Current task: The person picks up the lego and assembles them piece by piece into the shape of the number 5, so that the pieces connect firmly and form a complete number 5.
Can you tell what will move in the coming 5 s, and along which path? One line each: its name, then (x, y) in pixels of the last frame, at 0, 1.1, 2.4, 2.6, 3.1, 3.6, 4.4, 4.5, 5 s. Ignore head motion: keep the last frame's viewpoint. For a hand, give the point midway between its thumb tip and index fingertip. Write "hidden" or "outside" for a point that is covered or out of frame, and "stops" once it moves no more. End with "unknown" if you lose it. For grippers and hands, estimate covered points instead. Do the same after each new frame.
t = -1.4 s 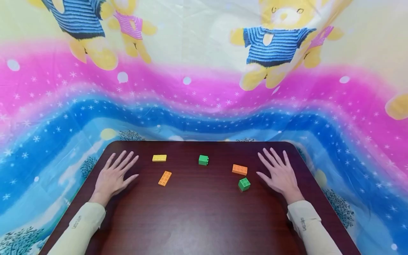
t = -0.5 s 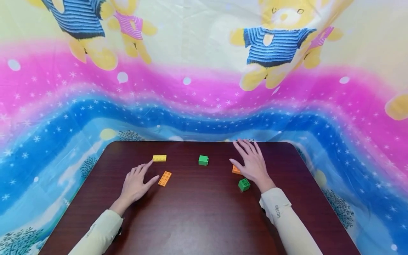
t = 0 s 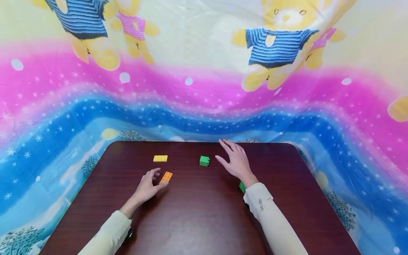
flat orange lego plate: (166, 178) (166, 178) (168, 178) (170, 178) (178, 185) (183, 190) (189, 203) (190, 204) (191, 206)
left hand: (165, 176) (166, 181) (167, 182) (169, 181) (177, 187) (181, 193) (189, 203) stops
right hand: (220, 148) (208, 157) stops

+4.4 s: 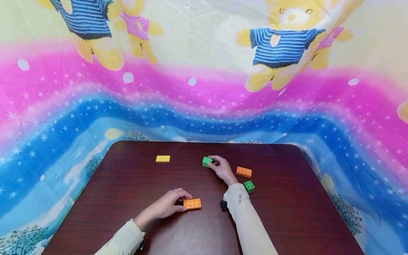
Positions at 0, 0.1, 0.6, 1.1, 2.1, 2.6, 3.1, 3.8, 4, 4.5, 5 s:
green square lego brick: (207, 161) (207, 161) (207, 162) (208, 162) (208, 162) (208, 166) (209, 175) (207, 192) (206, 195) (203, 200) (202, 201)
right hand: (210, 161) (210, 161) (210, 161) (210, 161) (211, 160) (211, 165) (211, 174) (209, 191) (207, 194) (204, 199) (202, 200)

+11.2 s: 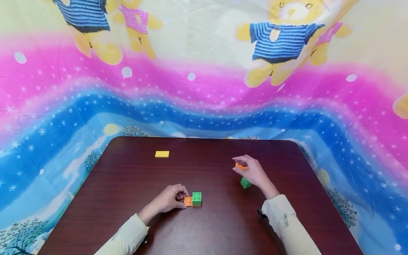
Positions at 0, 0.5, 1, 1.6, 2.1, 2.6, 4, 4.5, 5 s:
thick orange lego brick: (241, 166) (241, 166) (242, 167) (242, 167) (244, 165) (236, 163) (207, 180) (199, 188) (193, 192)
right hand: (235, 165) (251, 164) (249, 168) (250, 168) (251, 166) (244, 165) (214, 181) (206, 189) (200, 193)

